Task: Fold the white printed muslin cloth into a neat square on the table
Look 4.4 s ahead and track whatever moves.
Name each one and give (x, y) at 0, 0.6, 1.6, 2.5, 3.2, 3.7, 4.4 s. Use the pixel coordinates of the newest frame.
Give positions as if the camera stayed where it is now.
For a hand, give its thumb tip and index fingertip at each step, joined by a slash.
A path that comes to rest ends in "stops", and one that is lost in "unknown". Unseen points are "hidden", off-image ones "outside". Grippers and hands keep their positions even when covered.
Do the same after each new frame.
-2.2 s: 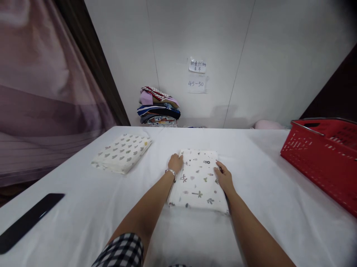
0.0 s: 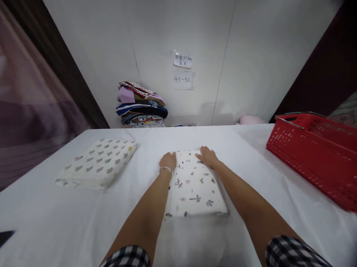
left hand: (174, 152)/(172, 157) (174, 152)/(172, 157) (174, 152)/(172, 157) (174, 152)/(172, 157) (177, 171)/(172, 162) (174, 179)/(170, 169) (190, 197)/(185, 188)
right hand: (196, 155)/(198, 148) (188, 159)/(189, 150) (182, 165)/(182, 155) (166, 251)/(163, 216) (170, 251)/(162, 230) (212, 212)/(204, 200) (229, 177)/(220, 173)

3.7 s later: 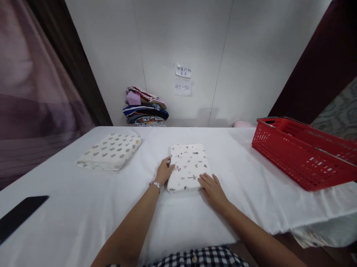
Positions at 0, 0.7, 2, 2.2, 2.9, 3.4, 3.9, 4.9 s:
left hand: (173, 165)/(170, 158) (186, 177)/(182, 171) (185, 177)/(185, 174) (185, 184)/(185, 175) (181, 196)/(182, 183) (177, 191)/(181, 187) (169, 177)/(169, 180) (172, 174)/(168, 181)
right hand: (203, 188)/(197, 180) (218, 165)/(211, 163) (212, 182)/(203, 174) (209, 185)/(201, 176) (197, 192)/(189, 182) (188, 197)/(180, 187) (182, 196)/(173, 186) (180, 194)/(172, 187)

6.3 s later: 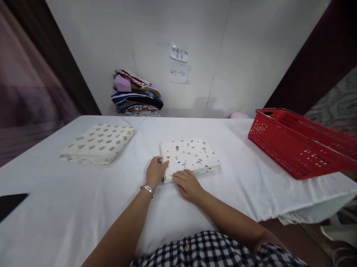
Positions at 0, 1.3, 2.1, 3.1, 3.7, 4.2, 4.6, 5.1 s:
white printed muslin cloth: (189, 156) (188, 157) (195, 159) (194, 149) stops
left hand: (167, 161)/(162, 160) (168, 180)/(174, 176) (177, 180)/(184, 174) (172, 168)/(176, 163) (180, 168)/(182, 164) (184, 165)/(186, 165) (185, 168)/(186, 166) (185, 165)/(185, 167)
right hand: (179, 186)/(171, 179) (213, 162)/(213, 157) (191, 180)/(189, 176) (210, 169)/(203, 165) (208, 166)/(204, 165) (205, 163)/(201, 165) stops

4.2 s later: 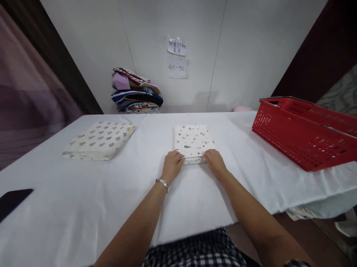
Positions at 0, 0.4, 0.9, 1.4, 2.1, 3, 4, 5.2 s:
left hand: (183, 159)/(186, 159) (185, 162)/(186, 160) (185, 158)/(185, 161) (180, 162)/(181, 159) (177, 163)/(177, 161) (176, 161)/(176, 162) (176, 164)/(179, 162) (182, 164)/(177, 160)

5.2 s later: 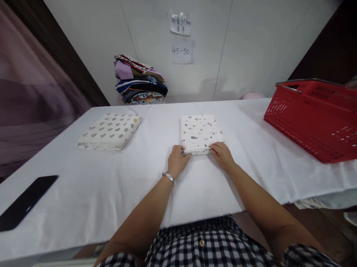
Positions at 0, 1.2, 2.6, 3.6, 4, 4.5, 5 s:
left hand: (189, 154)/(184, 150) (186, 155)/(188, 148) (183, 154)/(186, 151) (180, 155)/(188, 147) (180, 155)/(185, 151) (201, 153)/(199, 142) (198, 155)/(197, 144)
right hand: (211, 149)/(208, 148) (211, 151)/(207, 148) (221, 151)/(214, 145) (224, 151)/(216, 146) (225, 153)/(216, 148) (207, 141)/(206, 133) (216, 128)/(213, 127)

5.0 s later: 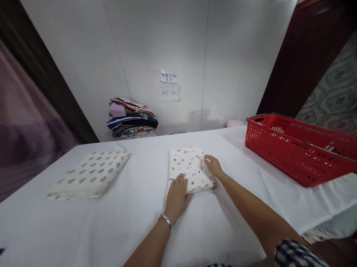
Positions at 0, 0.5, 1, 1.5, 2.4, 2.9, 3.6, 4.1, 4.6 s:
left hand: (190, 194)/(188, 180) (189, 194)/(188, 180) (189, 194)/(188, 180) (188, 193)/(188, 180) (189, 194)/(189, 180) (189, 194)/(189, 182) (187, 191)/(190, 188) (185, 191)/(187, 189) (181, 195)/(184, 187)
right hand: (205, 161)/(202, 159) (201, 154)/(203, 155) (203, 152)/(203, 154) (199, 151)/(201, 149) (189, 179)/(187, 172) (205, 191)/(198, 184) (204, 189)/(198, 185) (204, 188)/(200, 185) (207, 190)/(202, 182)

